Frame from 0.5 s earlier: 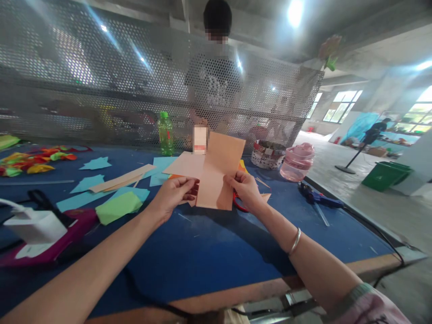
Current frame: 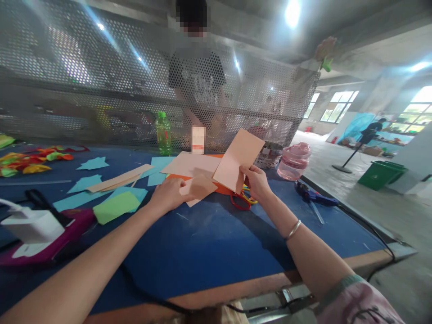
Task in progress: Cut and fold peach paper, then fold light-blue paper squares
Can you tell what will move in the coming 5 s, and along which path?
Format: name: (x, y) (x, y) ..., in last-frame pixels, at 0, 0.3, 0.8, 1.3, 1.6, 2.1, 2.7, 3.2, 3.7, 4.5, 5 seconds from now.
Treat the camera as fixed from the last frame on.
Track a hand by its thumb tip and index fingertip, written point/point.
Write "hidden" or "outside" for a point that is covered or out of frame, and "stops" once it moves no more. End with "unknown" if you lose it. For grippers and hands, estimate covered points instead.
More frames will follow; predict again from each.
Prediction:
long peach paper sheet: (238, 161) (237, 161) (237, 162) (228, 166) (220, 167) (223, 165) (228, 165) (220, 170) (220, 168) (206, 179) (195, 171)
small peach paper square: (198, 186) (196, 191) (182, 168) (179, 168) (204, 182) (206, 185) (187, 179) hidden hidden hidden hidden
left hand: (194, 195)/(187, 189) (192, 186)/(186, 189) (182, 172)/(176, 179) (184, 172)/(181, 171) (211, 185)/(205, 180) (210, 188)/(202, 183) (191, 182)/(187, 184) (211, 204)/(205, 178) (207, 197)/(203, 180) (209, 190)/(205, 185) (201, 184)/(195, 180)
right hand: (238, 167)/(240, 168) (238, 168)/(239, 168) (239, 167)/(240, 168) (231, 172)/(233, 174) (222, 176)/(226, 180) (222, 176)/(224, 179) (231, 171)/(232, 172) (224, 175)/(227, 178) (225, 174)/(228, 177) (213, 182)/(216, 185) (206, 186)/(215, 196)

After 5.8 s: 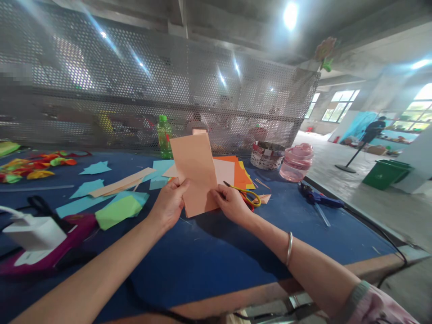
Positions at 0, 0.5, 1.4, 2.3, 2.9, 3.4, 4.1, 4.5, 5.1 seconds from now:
long peach paper sheet: (196, 175) (196, 175) (190, 173) (191, 174) (190, 168) (192, 167) (184, 169) stops
left hand: (197, 179)/(193, 180) (196, 178)/(195, 179) (186, 178)/(189, 174) (188, 177)/(190, 176) (192, 179)/(194, 178) (186, 176)/(189, 175) (198, 178)/(200, 175) (193, 179)/(196, 173) (194, 178)/(196, 173)
right hand: (210, 192)/(217, 202) (209, 193)/(213, 200) (205, 193)/(208, 197) (204, 197)/(209, 200) (213, 186)/(220, 189) (218, 182)/(223, 182) (207, 189)/(212, 191) (202, 199)/(208, 193) (202, 199)/(208, 195)

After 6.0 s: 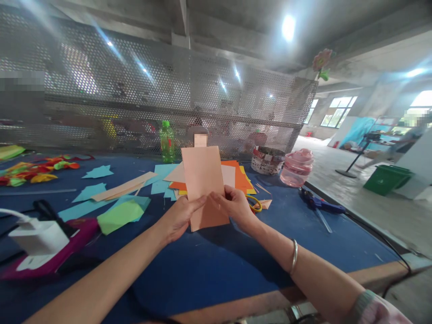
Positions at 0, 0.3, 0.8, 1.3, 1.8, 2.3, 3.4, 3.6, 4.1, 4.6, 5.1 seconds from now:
long peach paper sheet: (205, 187) (212, 183) (218, 185) (217, 219) (216, 226) (218, 228) (201, 193) (199, 184) (205, 193) stops
small peach paper square: hidden hidden (207, 201) (185, 184) (193, 202) (193, 204) (182, 188) (178, 182) (184, 192) hidden hidden
left hand: (214, 196)/(214, 193) (210, 196)/(203, 196) (210, 197)/(203, 198) (188, 177)/(179, 175) (197, 196)/(191, 192) (195, 198)/(188, 195) (181, 185)/(174, 179) (178, 180)/(170, 177) (188, 190)/(179, 187) (191, 194)/(182, 189) (191, 192)/(183, 188)
right hand: (209, 193)/(214, 197) (216, 188)/(217, 190) (227, 178)/(225, 188) (213, 198)/(219, 208) (212, 202)/(219, 213) (213, 204)/(228, 210) (225, 189)/(226, 186) (224, 186)/(223, 181) (224, 191)/(223, 185) stops

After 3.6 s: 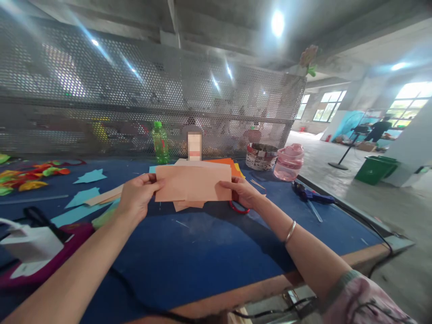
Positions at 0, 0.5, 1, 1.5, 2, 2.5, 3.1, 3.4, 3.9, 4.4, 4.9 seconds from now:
long peach paper sheet: (194, 183) (200, 192) (201, 192) (201, 193) (200, 191) (198, 193) (197, 193) (197, 193) (183, 169) (176, 167) (166, 165)
small peach paper square: (173, 183) (179, 192) hidden hidden hidden hidden hidden hidden hidden hidden hidden
red and yellow scissors: (238, 205) (238, 205) (238, 205) (238, 205) (238, 205) (238, 205) (238, 205) (238, 205) (238, 205) (225, 190) (174, 208)
left hand: (172, 180)/(164, 178) (183, 190)/(174, 187) (186, 194)/(177, 189) (185, 191)/(178, 188) (181, 191)/(176, 188) (182, 194)/(174, 190) (183, 193)/(175, 189) (181, 194)/(174, 193) (166, 180)/(164, 179) unknown
right hand: (218, 184)/(218, 179) (218, 189)/(217, 183) (217, 191)/(215, 185) (217, 191)/(215, 183) (216, 192)/(214, 185) (214, 195)/(212, 190) (212, 198)/(211, 195) (214, 195)/(213, 191) (230, 178)/(228, 188) (231, 198)/(232, 187) (193, 213)/(202, 203)

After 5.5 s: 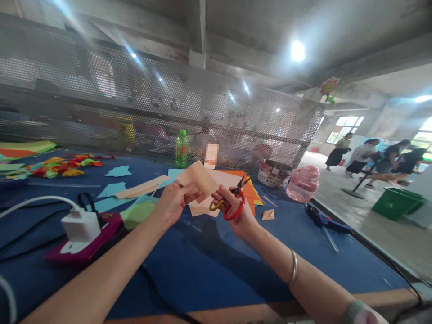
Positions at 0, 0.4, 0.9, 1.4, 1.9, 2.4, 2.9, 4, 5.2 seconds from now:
long peach paper sheet: (198, 181) (212, 185) (221, 180) (221, 180) (209, 173) (204, 163) (211, 172) (214, 173) (219, 177)
red and yellow scissors: (231, 202) (237, 198) (242, 199) (240, 201) (238, 199) (229, 209) stops
left hand: (200, 183)/(196, 178) (210, 190)/(207, 184) (208, 195)/(206, 190) (209, 195)/(210, 190) (198, 183)/(197, 179) (191, 176)/(187, 174) (198, 182)/(200, 185) (199, 182)/(199, 182) (205, 186)/(200, 188)
right hand: (221, 186)/(229, 190) (223, 188)/(227, 188) (225, 189)/(230, 183) (224, 190)/(229, 180) (227, 186)/(223, 194) (211, 205)/(219, 210) (210, 204)/(221, 213) (212, 202)/(218, 215) (213, 202)/(217, 213)

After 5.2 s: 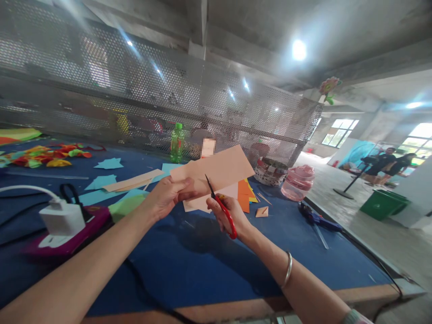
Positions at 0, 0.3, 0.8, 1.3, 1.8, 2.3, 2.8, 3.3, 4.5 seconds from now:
long peach paper sheet: (213, 172) (214, 172) (213, 179) (211, 179) (211, 181) (211, 174) (203, 185) (213, 186) (211, 190)
left hand: (199, 181)/(193, 183) (198, 181)/(194, 182) (203, 184)/(202, 185) (202, 185)/(201, 181) (203, 186)/(203, 185) (197, 183)/(197, 180) (201, 188)/(203, 184) (205, 194)/(210, 186) (205, 195)/(210, 187)

